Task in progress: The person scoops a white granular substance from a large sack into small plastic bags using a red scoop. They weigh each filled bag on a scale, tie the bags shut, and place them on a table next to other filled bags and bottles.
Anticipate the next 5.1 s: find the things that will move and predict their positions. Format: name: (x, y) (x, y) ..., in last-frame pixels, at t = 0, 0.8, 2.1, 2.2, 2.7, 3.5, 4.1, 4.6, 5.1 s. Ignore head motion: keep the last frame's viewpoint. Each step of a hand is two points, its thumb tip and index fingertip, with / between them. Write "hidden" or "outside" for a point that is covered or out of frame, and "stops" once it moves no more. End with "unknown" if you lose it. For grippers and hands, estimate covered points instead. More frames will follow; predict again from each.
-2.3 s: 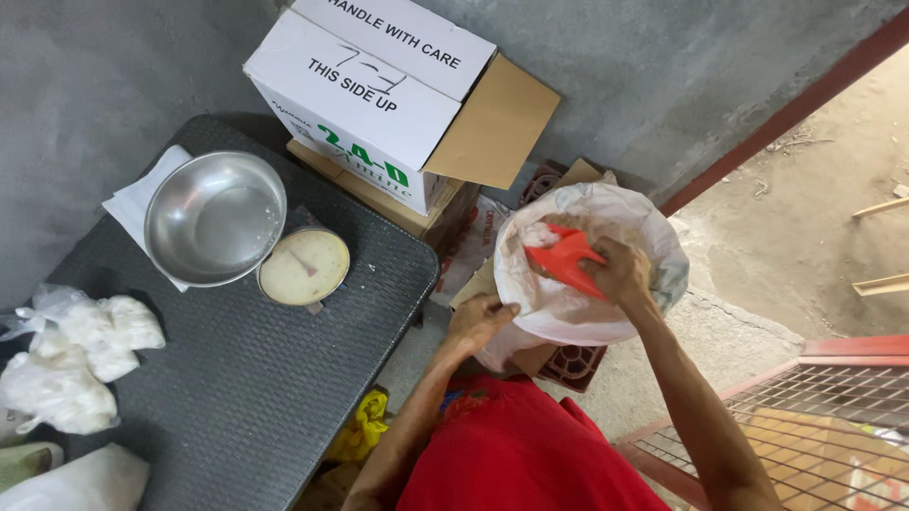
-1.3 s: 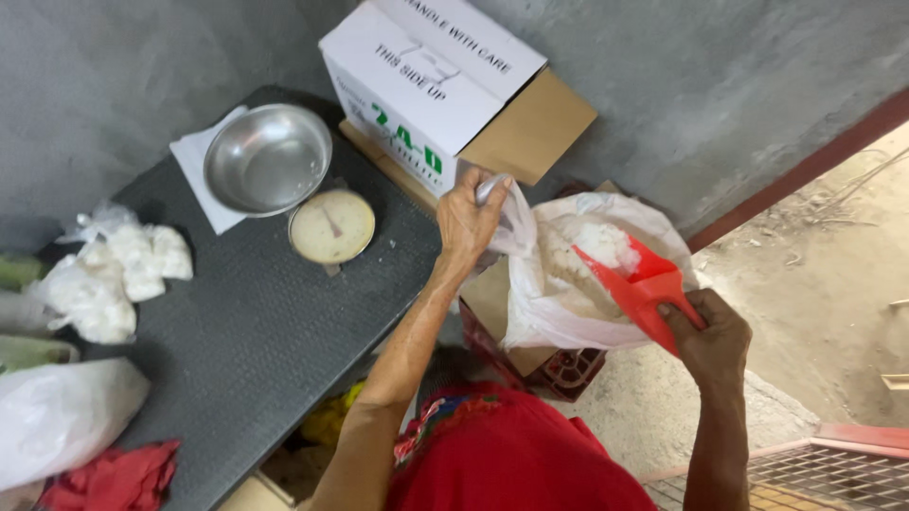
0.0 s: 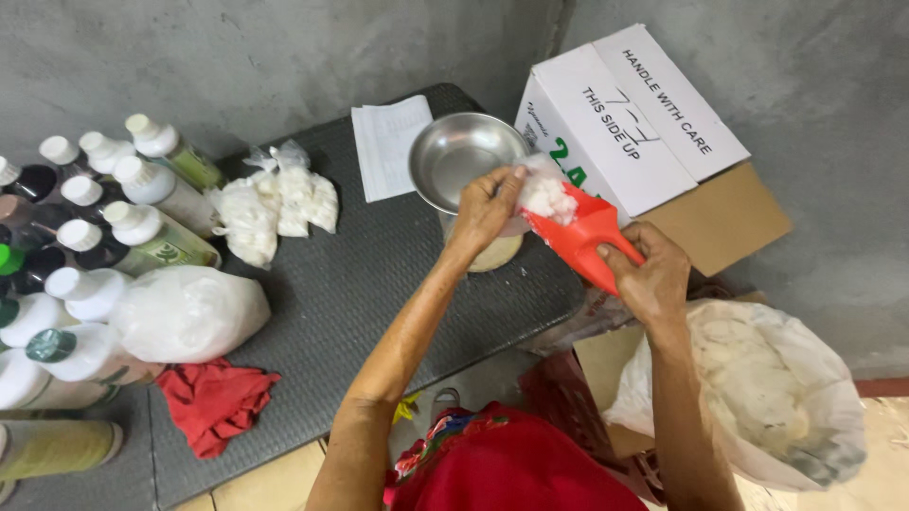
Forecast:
red plastic scoop: (585, 234) (510, 163) (482, 137) (488, 137) (503, 138) (480, 122) (494, 113) (488, 110) (504, 109)
small clear plastic bag: (523, 192) (487, 177) (472, 172) (473, 170) (481, 169) (486, 161) (482, 165) (485, 171) (487, 170)
left hand: (523, 172)/(531, 178) (479, 138)/(486, 148) (467, 121)/(478, 128) (467, 122)/(479, 127) (476, 129)/(486, 134) (471, 147)/(462, 84) (478, 112)/(468, 106) (472, 101)/(464, 101) (497, 109)/(487, 101)
right hand: (605, 250)/(618, 246) (529, 167)/(534, 148) (505, 121)/(486, 112) (511, 124)/(494, 115) (525, 133)/(514, 116) (492, 97)/(487, 103) (589, 73)/(587, 51) (520, 146)/(525, 140) (520, 96)/(524, 61)

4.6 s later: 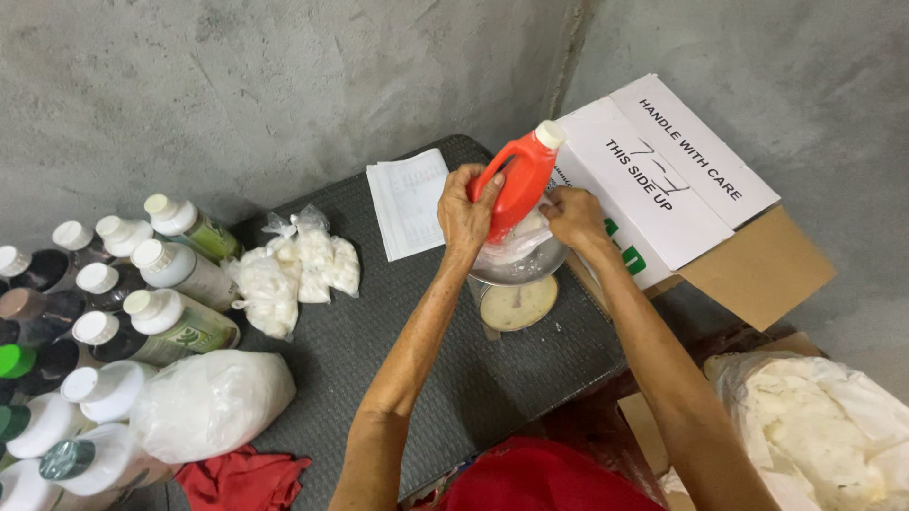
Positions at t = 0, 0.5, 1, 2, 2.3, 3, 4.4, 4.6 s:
red plastic scoop: (517, 182) (540, 186) (535, 212) (542, 222) (535, 233) (541, 228) (533, 226) (532, 227)
left hand: (500, 175)/(490, 173) (527, 181)/(515, 172) (523, 226)/(513, 186) (472, 265)/(483, 254) (472, 275)/(488, 253) (478, 224)/(474, 225) (500, 217)/(507, 212) (488, 222)/(490, 219)
right hand: (546, 206)/(549, 199) (562, 179)/(566, 146) (555, 191)/(532, 173) (566, 195)/(536, 190) (549, 208)/(528, 204) (569, 217)/(551, 214) (553, 227)/(545, 212) (563, 225)/(548, 208)

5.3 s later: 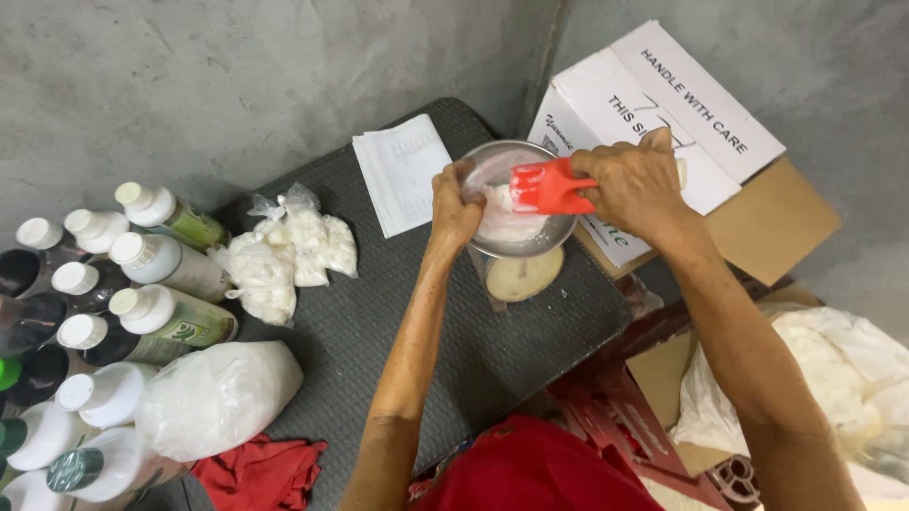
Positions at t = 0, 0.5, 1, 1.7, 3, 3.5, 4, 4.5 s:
red plastic scoop: (550, 187) (699, 224) outside (821, 390) (831, 407) (870, 389) (749, 272) (568, 189)
small clear plastic bag: (507, 206) (520, 195) (486, 199) (486, 199) (486, 199) (486, 199) (486, 199) (494, 192)
left hand: (479, 194)/(466, 162) (505, 173)/(486, 139) (681, 293)/(682, 260) (771, 404)/(761, 356) (738, 378)/(722, 339) (729, 388)/(711, 347) (521, 258)/(505, 228) (469, 175)/(450, 159)
right hand: (589, 186)/(575, 171) (738, 247)/(753, 244) outside (832, 407)/(848, 397) (860, 425)/(876, 425) outside (796, 296)/(814, 290) (597, 198)/(610, 183)

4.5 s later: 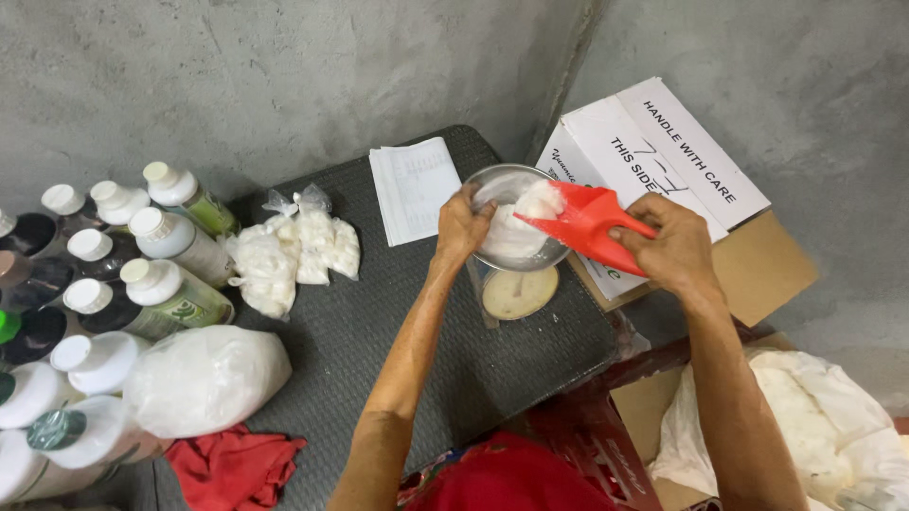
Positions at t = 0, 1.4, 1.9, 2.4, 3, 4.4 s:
red plastic scoop: (588, 223) (547, 210) (548, 204) (587, 194) (846, 359) (781, 431)
left hand: (492, 201)/(475, 185) (504, 200)/(508, 177) (502, 206)/(503, 172) (488, 189)/(479, 159) (607, 290)/(600, 259) (735, 420)/(721, 385)
right hand: (615, 233)/(628, 221) (563, 219)/(565, 203) (574, 211)/(573, 197) (616, 213)/(633, 201) (891, 389)/outside (797, 440)/(800, 418)

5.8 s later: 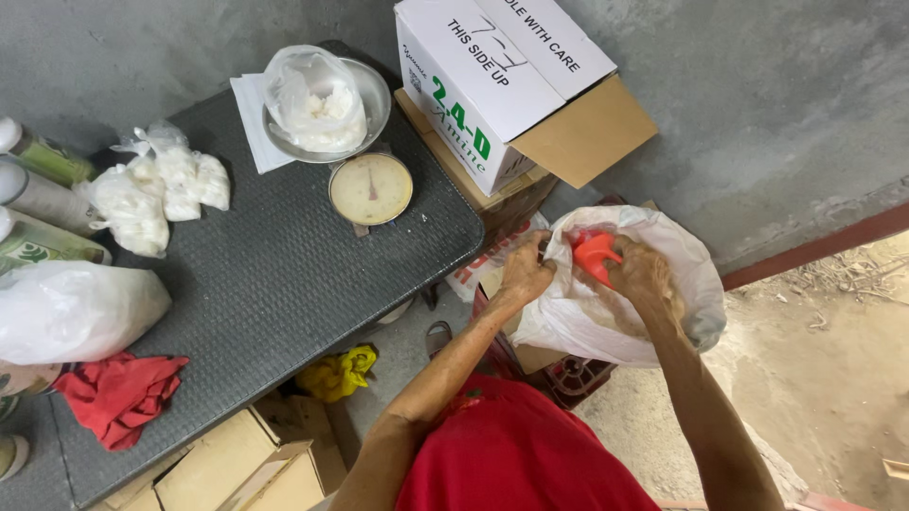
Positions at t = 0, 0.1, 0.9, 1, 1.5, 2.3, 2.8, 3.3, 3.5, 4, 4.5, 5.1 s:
red plastic scoop: (594, 255) (593, 251) (656, 250) (666, 236) (599, 178) (399, 80) (385, 80) (441, 90) (545, 125) (634, 270) (648, 264) (648, 264)
small clear plastic bag: (315, 102) (315, 102) (315, 102) (315, 102) (315, 102) (322, 93) (330, 94) (315, 83) (304, 87) stops
left hand: (548, 260)/(548, 233) (548, 260)/(547, 233) (545, 256)/(531, 232) (557, 259)/(539, 242) (481, 228)/(470, 195) (285, 73)/(285, 71) (282, 61)/(287, 52) (272, 68)/(239, 38) (306, 79)/(268, 42) (547, 235)/(558, 208) (597, 214)/(605, 203) (608, 258)/(614, 227)
right hand: (604, 261)/(611, 243) (603, 259)/(611, 243) (672, 271)/(684, 268) (683, 259)/(696, 255) (606, 190)/(620, 182) (348, 66)/(352, 46) (337, 45)/(328, 43) (397, 77)/(412, 65) (522, 130)/(540, 124) (634, 261)/(647, 252) (654, 198)/(632, 189) (693, 172)/(685, 167)

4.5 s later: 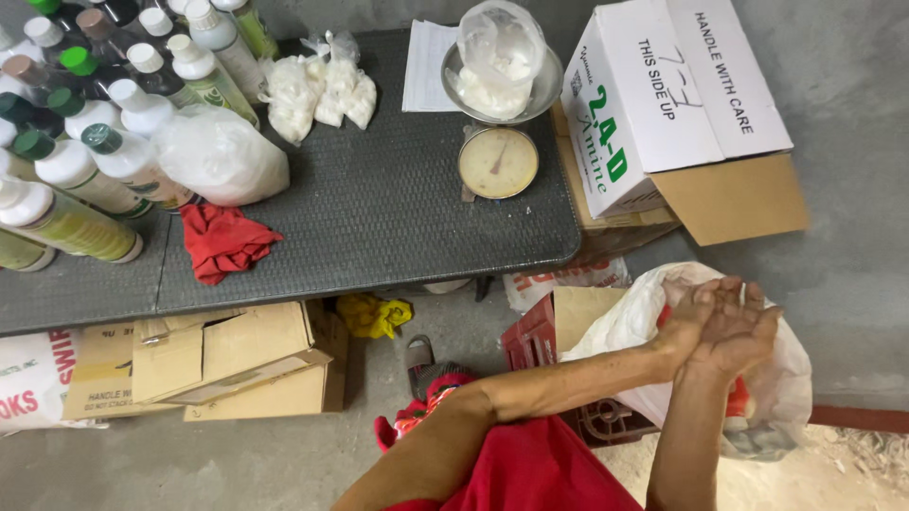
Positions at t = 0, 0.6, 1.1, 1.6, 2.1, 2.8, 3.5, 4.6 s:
small clear plastic bag: (498, 62) (498, 62) (498, 62) (515, 66) (528, 93) (395, 67) (373, 134) (388, 164)
left hand: (716, 300)/(726, 292) (706, 346)/(728, 320) (517, 145)/(509, 112) (503, 23)/(474, 3) (502, 50)/(511, 48) (362, 46)/(368, 45) (335, 126)/(330, 126) (362, 189)/(344, 149)
right hand: (788, 313)/(766, 292) (846, 308)/(837, 298) (635, 165)/(638, 149) (551, 42)/(585, 35) (564, 66)/(559, 65) (419, 12)/(417, 3) (404, 78)/(400, 74) (389, 171)/(390, 162)

